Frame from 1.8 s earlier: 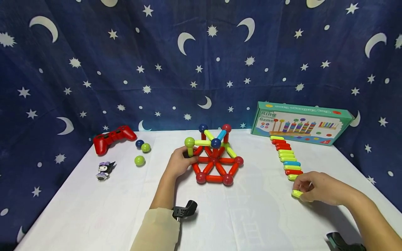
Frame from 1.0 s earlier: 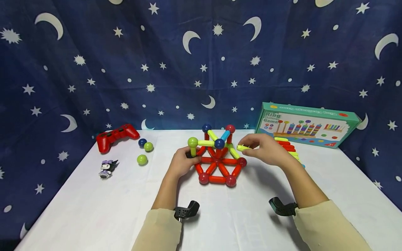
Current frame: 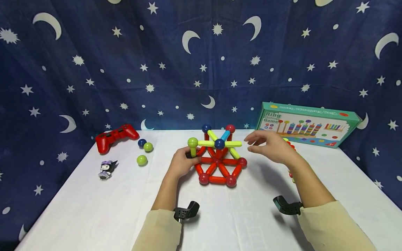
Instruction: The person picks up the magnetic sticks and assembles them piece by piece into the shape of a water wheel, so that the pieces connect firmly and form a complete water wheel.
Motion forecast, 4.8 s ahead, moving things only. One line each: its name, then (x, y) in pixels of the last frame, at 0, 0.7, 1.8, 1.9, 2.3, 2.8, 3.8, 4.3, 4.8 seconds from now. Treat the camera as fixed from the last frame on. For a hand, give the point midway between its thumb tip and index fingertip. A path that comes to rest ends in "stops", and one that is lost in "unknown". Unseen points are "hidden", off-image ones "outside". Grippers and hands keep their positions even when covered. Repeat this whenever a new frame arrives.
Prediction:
yellow-green magnetic stick: (302, 181) (301, 181) (290, 185) (281, 179) (248, 154) (244, 153) stops
green magnetic ball: (141, 160) (141, 160) (141, 160) (141, 160) (141, 160) (141, 160) (186, 139) (212, 126) (248, 137)
left hand: (201, 156) (201, 156) (201, 156) (201, 156) (201, 156) (202, 155) (151, 148) (214, 125) (253, 137)
right hand: (249, 147) (305, 180) (290, 187) (281, 182) (249, 156) (245, 155) stops

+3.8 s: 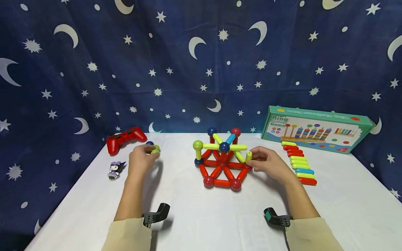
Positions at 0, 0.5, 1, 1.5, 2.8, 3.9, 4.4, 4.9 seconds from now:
magnetic stick-and-ball wheel: (223, 161) (223, 161) (222, 162) (222, 161) (223, 159) (223, 157) (228, 154) (228, 152)
yellow-green magnetic stick: (238, 147) (238, 147) (238, 147) (238, 147) (238, 147) (234, 150) (231, 150) (221, 146)
yellow-green magnetic stick: (249, 157) (249, 157) (248, 157) (250, 157) (249, 157) (244, 167) (236, 170) (215, 166)
green magnetic ball: (191, 141) (216, 128) (253, 140) (254, 147) (252, 149) (246, 157) (237, 161) (216, 156)
left hand: (157, 150) (219, 127) (258, 140) (259, 149) (197, 144) (207, 164) (213, 164) (200, 153)
right hand: (249, 160) (249, 160) (249, 159) (250, 159) (248, 161) (249, 156) (253, 161) (253, 167)

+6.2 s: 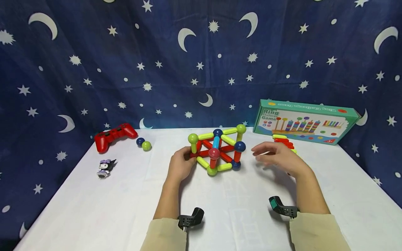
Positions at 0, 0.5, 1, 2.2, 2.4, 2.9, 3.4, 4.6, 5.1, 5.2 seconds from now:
red magnetic stick: (298, 173) (298, 173) (289, 178) (198, 140) (198, 139) (201, 141) stops
yellow-green magnetic stick: (295, 168) (295, 168) (295, 168) (295, 168) (295, 168) (295, 168) (295, 168) (225, 144) (224, 147) (223, 148)
right hand: (257, 156) (298, 167) (291, 179) (198, 141) (198, 140) (221, 134) (282, 155) (223, 147) (223, 151) (222, 152)

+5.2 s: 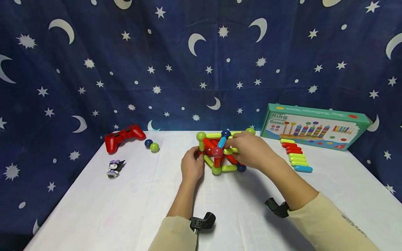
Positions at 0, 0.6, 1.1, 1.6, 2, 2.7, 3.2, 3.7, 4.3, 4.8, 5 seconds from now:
light blue magnetic stick: (303, 169) (303, 169) (303, 169) (301, 169) (288, 168) (259, 146) (251, 143) (249, 140) (247, 141) (248, 146) (250, 148)
right hand: (230, 155) (242, 149) (287, 157) (305, 172) (288, 171) (257, 149) (252, 147) (254, 139) (250, 132) (250, 135) (252, 136)

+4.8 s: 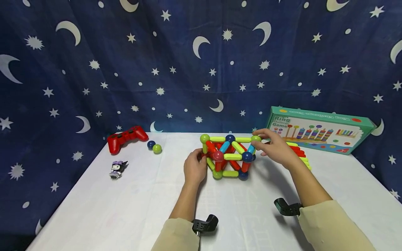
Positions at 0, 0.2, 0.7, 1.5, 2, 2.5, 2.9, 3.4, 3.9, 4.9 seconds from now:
magnetic stick-and-ball wheel: (229, 155) (230, 158) (233, 168) (233, 168) (234, 164) (234, 154) (234, 151) (234, 152) (234, 154) (234, 150)
yellow-green magnetic stick: (217, 139) (218, 140) (220, 150) (221, 150) (221, 148) (221, 147) (222, 149) (222, 152) (223, 158) (222, 158)
yellow-green magnetic stick: (205, 149) (205, 149) (206, 159) hidden hidden hidden hidden hidden hidden hidden
green magnetic ball: (205, 139) (205, 139) (206, 149) (205, 148) (204, 146) (205, 145) (205, 148) (205, 149) hidden hidden
red magnetic stick: (211, 147) (211, 148) (213, 159) (214, 160) (214, 159) (213, 160) (213, 163) (213, 165) (213, 171) (214, 169)
yellow-green magnetic stick: (233, 157) (232, 159) (236, 171) (236, 171) (236, 171) (236, 174) (235, 175) (234, 177) (234, 181) (233, 178)
light blue magnetic stick: (251, 149) (253, 151) (257, 161) (257, 161) (257, 161) (257, 162) (257, 164) (257, 167) (256, 171) (255, 170)
left hand: (205, 153) (205, 154) (201, 150) (217, 150) (217, 147) (217, 140) (217, 140) (219, 140) (221, 140) (218, 137)
right hand: (253, 138) (255, 138) (258, 145) (250, 144) (251, 144) (253, 138) (255, 134) stops

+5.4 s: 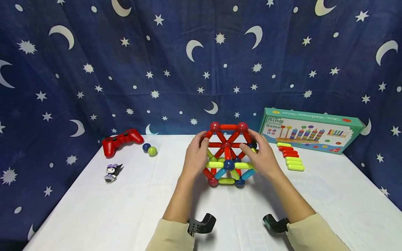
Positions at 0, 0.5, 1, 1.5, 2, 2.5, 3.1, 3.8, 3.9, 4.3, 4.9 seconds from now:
yellow-green magnetic stick: (296, 167) (296, 167) (296, 167) (296, 167) (296, 167) (296, 167) (296, 167) (296, 167) (294, 167) (291, 169) (269, 142)
left hand: (208, 135) (209, 138) (208, 139) (203, 143) (201, 140) (201, 141) (196, 143) (204, 155) stops
right hand: (246, 137) (246, 139) (247, 137) (252, 137) (251, 133) (252, 134) (259, 137) (294, 162) (300, 168) (297, 173) (270, 145)

